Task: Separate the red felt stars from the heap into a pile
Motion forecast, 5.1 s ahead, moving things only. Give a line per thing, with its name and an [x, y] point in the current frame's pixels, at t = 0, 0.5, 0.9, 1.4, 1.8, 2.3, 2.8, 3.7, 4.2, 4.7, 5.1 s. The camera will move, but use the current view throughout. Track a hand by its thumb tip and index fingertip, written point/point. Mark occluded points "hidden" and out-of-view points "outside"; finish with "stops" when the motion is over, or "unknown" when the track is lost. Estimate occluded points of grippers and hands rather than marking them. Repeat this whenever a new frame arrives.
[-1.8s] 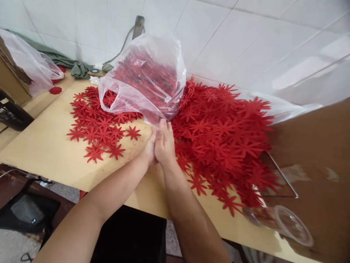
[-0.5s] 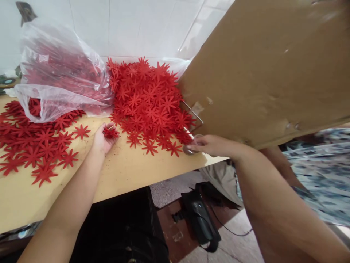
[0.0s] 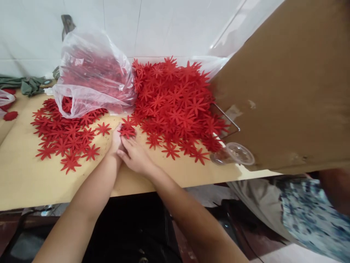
small stack of red felt stars: [127, 130] [133, 132] [134, 124] [137, 127] [140, 127] [142, 127] [135, 127] [135, 126] [135, 125] [137, 127] [134, 127]
left hand: [122, 123]/[127, 127] [132, 122]/[135, 122] [133, 120]/[132, 125] [137, 121]/[135, 126] [143, 125]/[139, 127] [144, 128]/[142, 127] [137, 122]/[134, 125] [135, 119]/[133, 126] [137, 123]/[135, 124] [137, 124]/[134, 126] [136, 118]/[133, 124]
right hand: [120, 152]/[121, 137] [134, 126]/[138, 118] [136, 122]/[138, 119] [137, 125]/[139, 123] [143, 119]/[144, 127] [166, 109]/[167, 113] [150, 111]/[152, 108] [138, 123]/[138, 123] [139, 122]/[137, 121] [156, 115]/[160, 105] [136, 123]/[137, 122]

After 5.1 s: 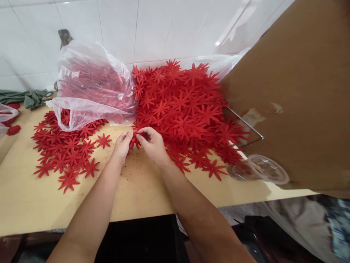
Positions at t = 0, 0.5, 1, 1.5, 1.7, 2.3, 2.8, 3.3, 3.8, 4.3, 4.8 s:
small stack of red felt stars: [135, 140] [140, 134] [138, 133] [138, 133] [138, 130] [136, 134] [136, 136] [136, 136] [120, 131] [134, 134] [118, 131]
left hand: [136, 130]/[135, 136] [140, 137]/[136, 137] [136, 137]/[137, 134] [142, 133]/[138, 131] [143, 133]/[139, 128] [138, 132]/[137, 129] [138, 132]/[137, 129] [137, 133]/[135, 132] [128, 130]/[124, 131] [138, 133]/[133, 137] [127, 130]/[121, 134]
right hand: [137, 135]/[138, 134] [149, 127]/[152, 128] [139, 134]/[141, 133] [149, 125]/[151, 132] [145, 128]/[148, 135] [140, 133]/[146, 139] [139, 132]/[143, 141] [139, 135]/[140, 138] [149, 130]/[150, 129] [138, 133]/[137, 134] [161, 123]/[161, 126]

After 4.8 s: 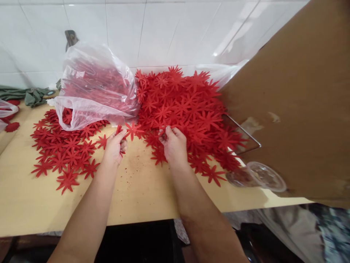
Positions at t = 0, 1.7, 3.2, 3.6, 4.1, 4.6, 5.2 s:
small stack of red felt stars: [120, 132] [136, 135] [138, 135] [139, 135] [137, 139] [146, 130] [142, 133]
left hand: [130, 131]/[124, 135] [134, 133]/[133, 132] [136, 137]/[133, 130] [131, 133]/[130, 128] [132, 134]/[132, 132] [138, 134]/[138, 129] [132, 134]/[131, 132]
right hand: [163, 126]/[163, 129] [136, 136]/[140, 135] [143, 133]/[141, 138] [139, 135]/[142, 143] [136, 140]/[136, 142] [150, 130]/[153, 138] [146, 131]/[149, 139]

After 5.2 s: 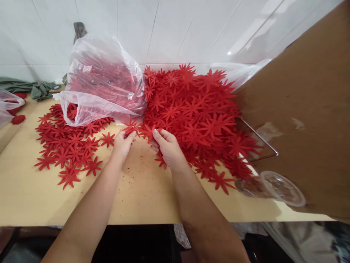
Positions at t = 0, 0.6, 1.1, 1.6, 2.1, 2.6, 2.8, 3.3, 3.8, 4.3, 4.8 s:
small stack of red felt stars: [148, 132] [152, 135] [149, 137] [143, 133] [148, 138] [145, 138] [142, 136] [144, 143] [137, 136] [144, 136] [143, 136]
red felt star: hidden hidden hidden hidden hidden hidden hidden hidden [148, 135] [148, 134] [157, 134]
left hand: [137, 133]/[135, 131] [145, 137]/[146, 133] [155, 142]/[153, 133] [142, 132]/[138, 138] [147, 133]/[146, 133] [151, 138]/[148, 137] [151, 140]/[146, 140] [157, 148]/[152, 147] [139, 137]/[139, 134] [149, 138]/[144, 138] [147, 139]/[143, 139]
right hand: [152, 131]/[154, 139] [156, 131]/[160, 124] [156, 127]/[153, 136] [141, 140]/[142, 131] [150, 131]/[150, 139] [149, 133]/[150, 134] [146, 136]/[146, 132] [162, 128]/[161, 132] [153, 132]/[155, 132] [148, 134]/[150, 136] [166, 127]/[167, 129]

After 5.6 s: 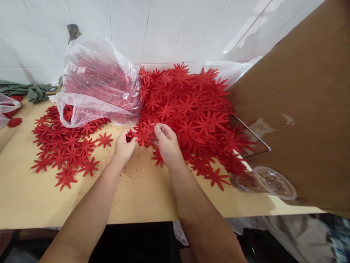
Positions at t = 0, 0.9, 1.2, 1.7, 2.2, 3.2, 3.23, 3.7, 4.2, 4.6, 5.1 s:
small stack of red felt stars: [131, 135] [136, 134] [139, 134] [139, 135] [144, 135] [140, 134] [141, 134] [142, 137] [142, 135] [137, 133] [141, 134]
left hand: [138, 136]/[136, 133] [141, 138]/[138, 127] [137, 137]/[137, 128] [138, 136]/[135, 133] [142, 140]/[141, 129] [142, 139]/[138, 130] [142, 140]/[139, 130] [146, 142]/[142, 131] [144, 140]/[140, 129] [137, 137]/[135, 127] [140, 138]/[138, 131]
right hand: [155, 126]/[153, 128] [152, 130]/[154, 121] [139, 137]/[140, 129] [139, 136]/[140, 138] [149, 129]/[148, 139] [142, 136]/[144, 138] [143, 136]/[145, 138] [145, 135]/[148, 137] [151, 131]/[151, 133] [168, 128]/[174, 126] [144, 133]/[143, 132]

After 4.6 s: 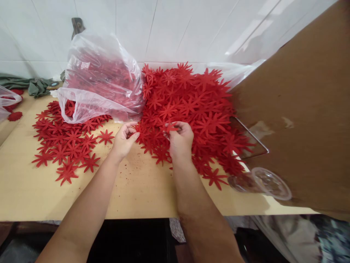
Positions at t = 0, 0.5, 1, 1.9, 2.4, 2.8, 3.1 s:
small stack of red felt stars: [139, 130] [142, 132] [143, 132] [139, 134] [136, 136] hidden hidden
left hand: [138, 134]/[136, 124] [141, 136]/[140, 129] [142, 136]/[142, 128] [141, 145]/[150, 138] [127, 138]/[132, 132] [128, 138]/[133, 134] [130, 138]/[135, 135]
right hand: [169, 126]/[175, 125] [146, 130]/[145, 130] [144, 134]/[146, 134] [153, 131]/[149, 126] [146, 139]/[140, 135] [183, 105]/[172, 100] [193, 95]/[193, 90]

